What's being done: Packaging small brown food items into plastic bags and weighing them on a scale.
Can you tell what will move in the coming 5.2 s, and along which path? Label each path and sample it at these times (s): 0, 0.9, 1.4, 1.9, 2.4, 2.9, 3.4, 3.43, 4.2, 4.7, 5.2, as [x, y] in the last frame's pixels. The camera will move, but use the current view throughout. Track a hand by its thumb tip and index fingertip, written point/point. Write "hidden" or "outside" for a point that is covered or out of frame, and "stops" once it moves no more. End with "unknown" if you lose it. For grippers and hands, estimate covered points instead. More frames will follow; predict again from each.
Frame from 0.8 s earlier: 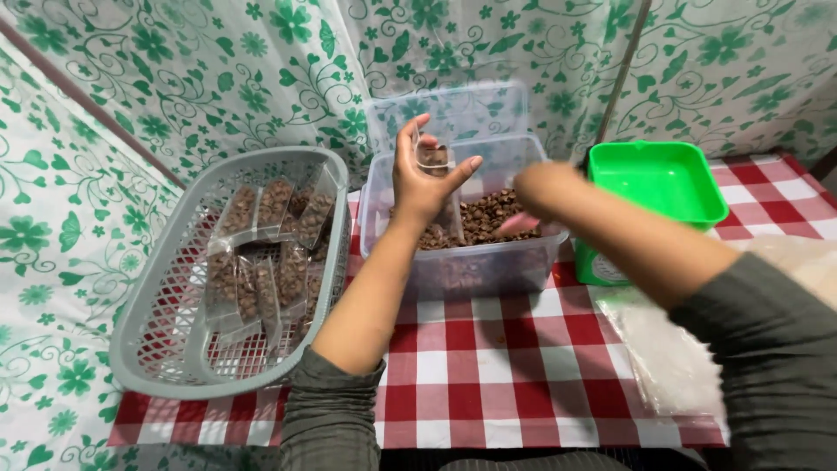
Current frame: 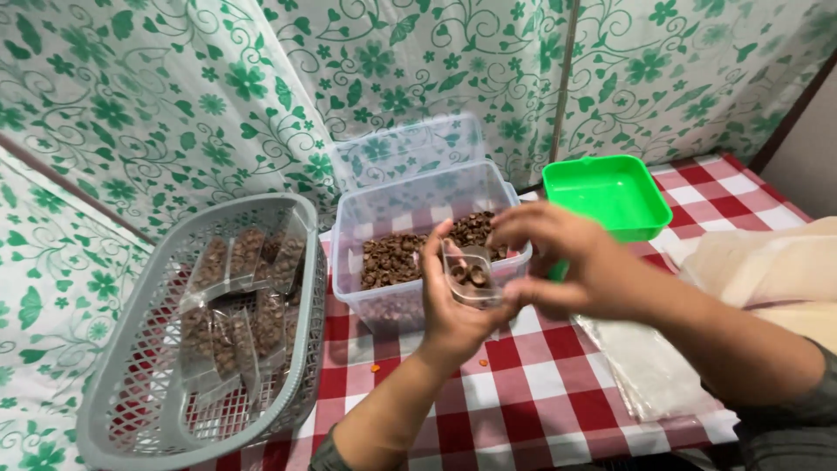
clear plastic bag of brown food pieces: [471, 276] [618, 180] [613, 190] [613, 190] [621, 167] [506, 366] [488, 386] [488, 385] [499, 395] stops
left hand: [537, 308]/[452, 225] [441, 360]/[383, 313] [474, 416]/[475, 415] [462, 413]/[475, 398] [450, 415]/[451, 394] [458, 409]/[458, 387] [484, 409]/[456, 355] [488, 408]/[461, 353] [493, 391]/[495, 382] [488, 384]/[488, 381] [486, 387]/[487, 380]
right hand: [503, 306]/[487, 244] [676, 152]/[685, 162] [573, 368]/[568, 361] [723, 225]/[720, 231] [665, 128]/[668, 134] [501, 368]/[500, 358] [500, 384]/[489, 378] [500, 384]/[490, 378] [511, 373]/[506, 363] [498, 388]/[497, 361] [499, 387]/[501, 356]

